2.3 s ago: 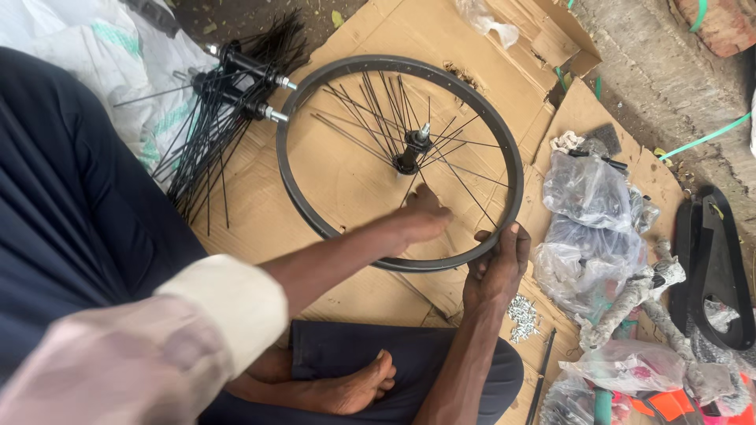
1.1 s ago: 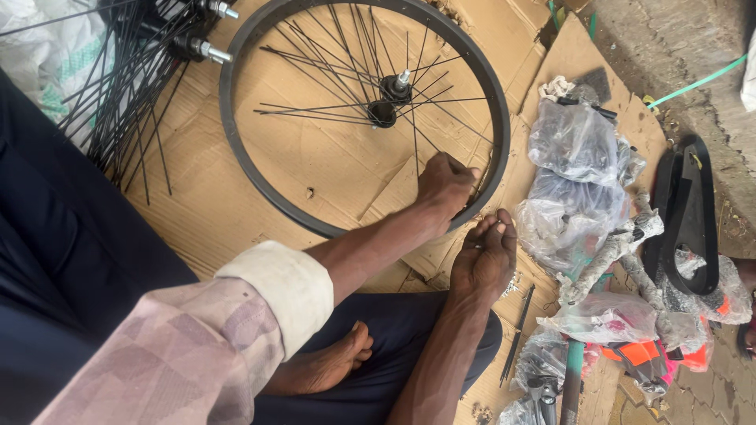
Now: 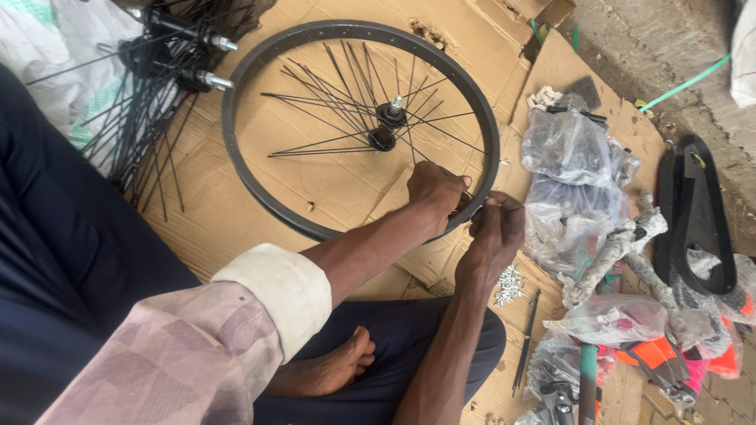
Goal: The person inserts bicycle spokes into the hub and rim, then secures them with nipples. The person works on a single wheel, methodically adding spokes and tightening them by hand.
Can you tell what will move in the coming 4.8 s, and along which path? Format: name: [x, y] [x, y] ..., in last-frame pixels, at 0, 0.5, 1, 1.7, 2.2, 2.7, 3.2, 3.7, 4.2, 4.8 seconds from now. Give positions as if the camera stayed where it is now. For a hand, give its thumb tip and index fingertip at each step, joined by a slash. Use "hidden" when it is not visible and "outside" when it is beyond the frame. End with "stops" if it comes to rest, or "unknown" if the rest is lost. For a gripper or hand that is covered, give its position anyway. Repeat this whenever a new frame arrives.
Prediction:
black bicycle wheel with hub and spokes: [360, 132] [362, 133] [359, 129] [372, 123] [380, 127] [382, 132] [369, 127] stops
left hand: [470, 175]/[465, 185] [468, 176]/[461, 184] [461, 171]/[451, 180] [464, 164]/[455, 181] [456, 184]/[451, 194] [483, 157]/[478, 173] [483, 175]/[474, 186] [470, 164]/[460, 176] [466, 171]/[458, 182] [463, 168]/[457, 182]
right hand: [492, 199]/[489, 198] [498, 198]/[493, 198] [495, 196]/[487, 195] [512, 181]/[483, 190] [515, 200]/[505, 194] [512, 231]/[510, 219] [498, 210]/[501, 208] [483, 212]/[486, 208] [496, 195]/[483, 198] [486, 209]/[491, 198]

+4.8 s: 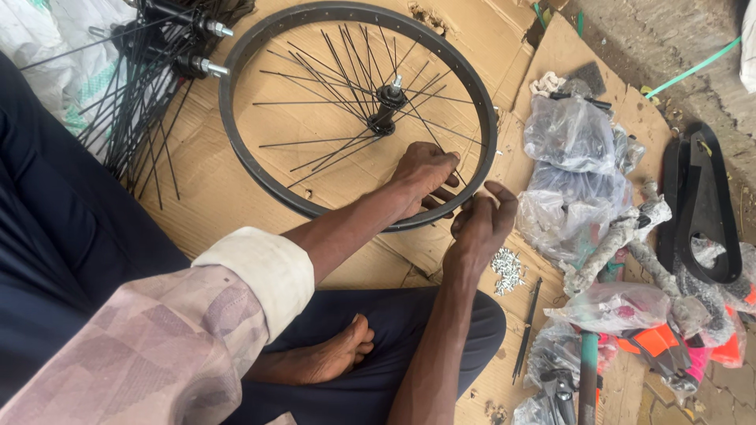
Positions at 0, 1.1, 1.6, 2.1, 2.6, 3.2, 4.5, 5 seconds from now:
black bicycle wheel with hub and spokes: [358, 116] [365, 113] [365, 111] [374, 104] [376, 107] [378, 107] [366, 128] [363, 127]
left hand: [460, 154]/[453, 170] [355, 160]/[362, 118] [359, 150]/[357, 136] [444, 158]/[428, 151] [420, 150]/[428, 143] [409, 119]/[355, 95] [450, 164]/[403, 156] [463, 200]/[480, 192]
right hand: [483, 196]/[488, 185] [477, 182]/[474, 178] [480, 179]/[476, 175] [474, 183]/[492, 158] [485, 176]/[488, 156] [487, 175]/[488, 158] [514, 177]/[496, 173] [512, 175]/[484, 168]

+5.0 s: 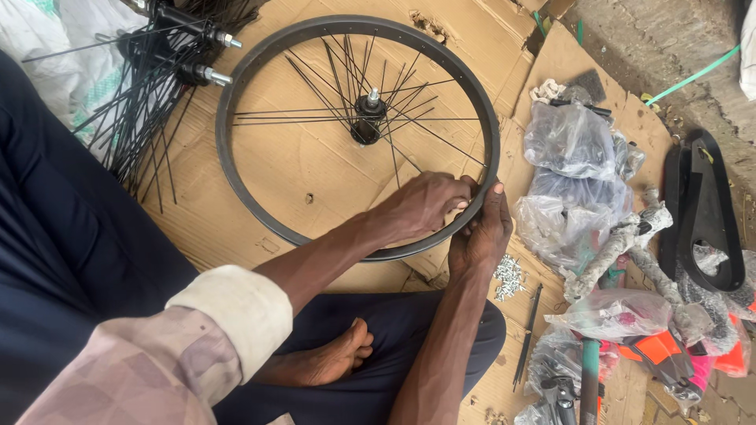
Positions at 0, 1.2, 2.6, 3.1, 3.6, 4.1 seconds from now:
left hand: [456, 209]/[472, 201] [464, 199]/[466, 192] [461, 198]/[462, 189] [468, 201]/[463, 190] [466, 197]/[475, 185] [473, 193]/[476, 177]
right hand: [503, 184]/[476, 177] [508, 235]/[504, 227] [473, 219]/[486, 216] [473, 219]/[479, 216] [469, 220]/[477, 211] [472, 216]/[474, 211]

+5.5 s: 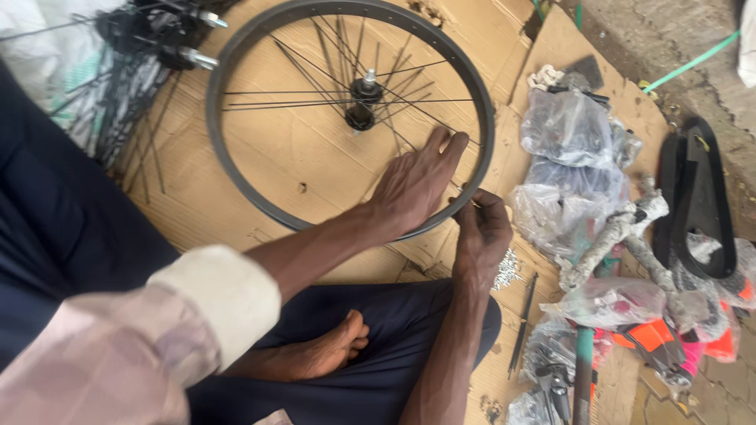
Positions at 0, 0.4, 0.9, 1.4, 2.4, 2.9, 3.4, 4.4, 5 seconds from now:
left hand: [431, 178]/[451, 145] [437, 175]/[435, 181] [453, 166]/[445, 174] [459, 165]/[453, 179] [449, 177]/[445, 182] [447, 174]/[442, 178] [450, 176]/[444, 185] [463, 176]/[450, 176] [466, 166]/[445, 179]
right hand: [465, 199]/[470, 192] [483, 207]/[504, 189] [491, 286]/[506, 273] [555, 280]/[555, 272] [463, 217]/[474, 220] [463, 206]/[475, 208] [460, 205]/[468, 199] [462, 187]/[463, 186] [461, 188]/[461, 189]

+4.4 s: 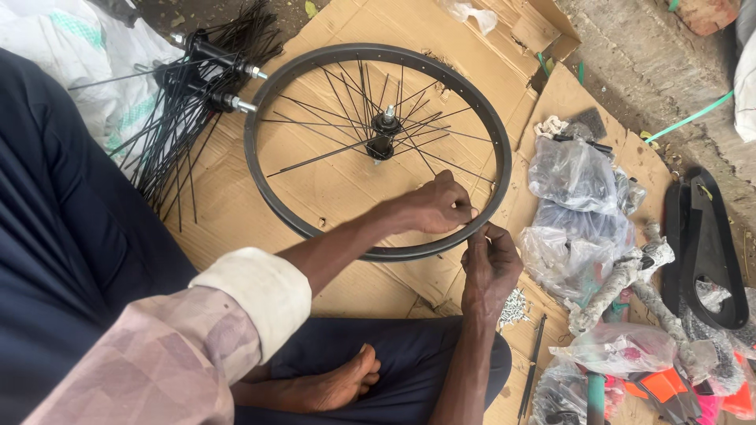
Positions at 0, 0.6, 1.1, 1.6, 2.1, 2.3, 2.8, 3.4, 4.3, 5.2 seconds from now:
black bicycle wheel with hub and spokes: [378, 152] [377, 150] [379, 150] [374, 153] [381, 150] [380, 149] [379, 158] [373, 172] [372, 171] [366, 171]
left hand: [476, 216]/[462, 215] [478, 207]/[457, 217] [480, 212]/[459, 213] [472, 223]/[455, 219] [369, 142]/[369, 113] [380, 149]/[377, 134] [397, 159]/[389, 150] [414, 162]/[418, 167] [395, 161]/[414, 170] [459, 213]/[447, 224]
right hand: [474, 227]/[475, 226] [474, 228]/[474, 228] [473, 230]/[477, 229] [468, 234]/[473, 229] [479, 225]/[477, 225] [479, 228]/[483, 223] [457, 237]/[473, 221] [501, 223]/[492, 218] [498, 223]/[491, 219] [502, 269]/[499, 252]

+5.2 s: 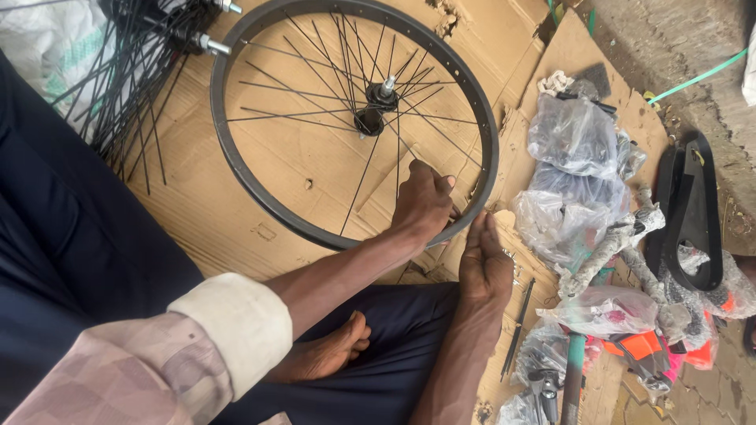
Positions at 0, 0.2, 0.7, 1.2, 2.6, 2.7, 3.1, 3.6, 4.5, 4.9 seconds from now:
left hand: [453, 172]/[439, 183] [456, 174]/[440, 184] [463, 176]/[448, 196] [465, 174]/[455, 193] [465, 175]/[451, 172] [470, 180]/[465, 177] [478, 201]/[476, 185] [477, 197]/[476, 175] [479, 200]/[472, 165] [438, 177]/[450, 127]
right hand: [491, 231]/[488, 213] [500, 232]/[502, 222] [492, 233]/[500, 226] [484, 226]/[487, 220] [474, 216]/[479, 208] stops

